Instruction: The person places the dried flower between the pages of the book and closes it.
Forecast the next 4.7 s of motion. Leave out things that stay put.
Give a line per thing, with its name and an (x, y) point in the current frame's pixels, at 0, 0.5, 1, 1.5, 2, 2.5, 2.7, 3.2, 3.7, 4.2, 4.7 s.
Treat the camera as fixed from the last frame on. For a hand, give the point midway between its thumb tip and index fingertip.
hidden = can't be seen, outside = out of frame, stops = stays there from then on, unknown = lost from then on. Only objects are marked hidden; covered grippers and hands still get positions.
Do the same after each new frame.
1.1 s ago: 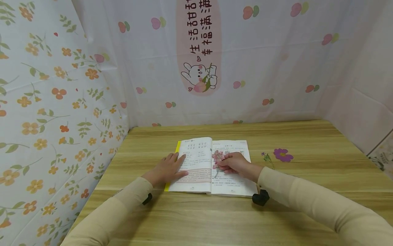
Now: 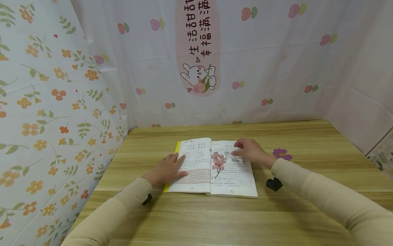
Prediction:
left hand: (188, 165) (188, 165) (188, 165) (188, 165) (188, 165) (189, 165) (188, 165) (187, 167) (184, 163) (181, 158) (189, 163)
right hand: (236, 151) (237, 144) (238, 145) (238, 141) (242, 131) (232, 138) (224, 148) (206, 169) (202, 177) (200, 181) (199, 182)

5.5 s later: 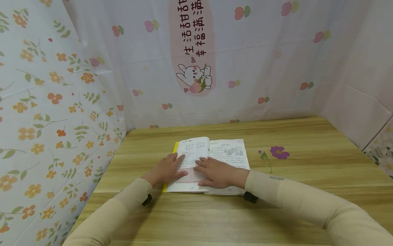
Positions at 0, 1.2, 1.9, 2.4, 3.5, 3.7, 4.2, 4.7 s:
large purple pressed flower: (279, 153) (279, 153) (280, 153) (279, 152) (274, 144) (270, 141) (248, 143) (228, 152)
right hand: (198, 177) (281, 136) (285, 146) (283, 148) (280, 140) (274, 139) (252, 139) (232, 148)

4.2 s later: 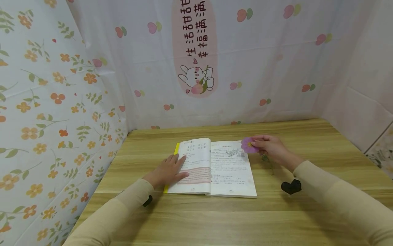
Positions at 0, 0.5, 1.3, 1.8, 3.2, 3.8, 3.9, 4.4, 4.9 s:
large purple pressed flower: (249, 145) (230, 154) (219, 162) stops
right hand: (253, 141) (233, 149) (222, 158) (221, 158) (238, 144) stops

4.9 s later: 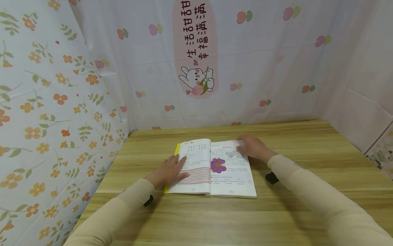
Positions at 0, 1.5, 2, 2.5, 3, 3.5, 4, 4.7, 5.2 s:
left hand: (189, 166) (189, 166) (184, 168) (183, 164) (178, 155) (188, 162) (189, 167) stops
right hand: (240, 144) (213, 155) (203, 168) (199, 173) unknown

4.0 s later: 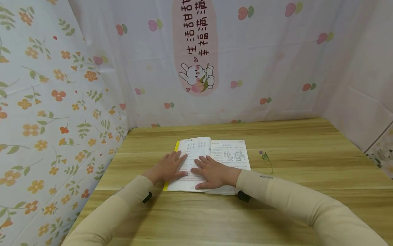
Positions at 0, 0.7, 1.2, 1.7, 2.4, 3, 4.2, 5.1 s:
small purple flower with leafy green stem: (265, 156) (265, 156) (265, 156) (265, 156) (265, 156) (265, 156) (259, 153) (228, 152)
right hand: (195, 180) (198, 173) (225, 156) (262, 145) (269, 155) (267, 157) (262, 153) (232, 152)

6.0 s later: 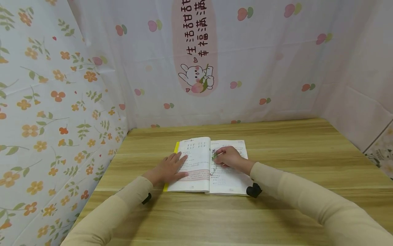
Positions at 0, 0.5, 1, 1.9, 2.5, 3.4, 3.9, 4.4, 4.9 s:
paperback book with yellow cover: (210, 166) (210, 166) (210, 166) (210, 166) (210, 166) (210, 165) (211, 164) (215, 161) (225, 164)
left hand: (190, 165) (189, 165) (189, 165) (189, 165) (189, 164) (188, 159) (191, 149) (202, 140) (225, 140)
right hand: (217, 158) (218, 158) (224, 155) (245, 168) (248, 175) stops

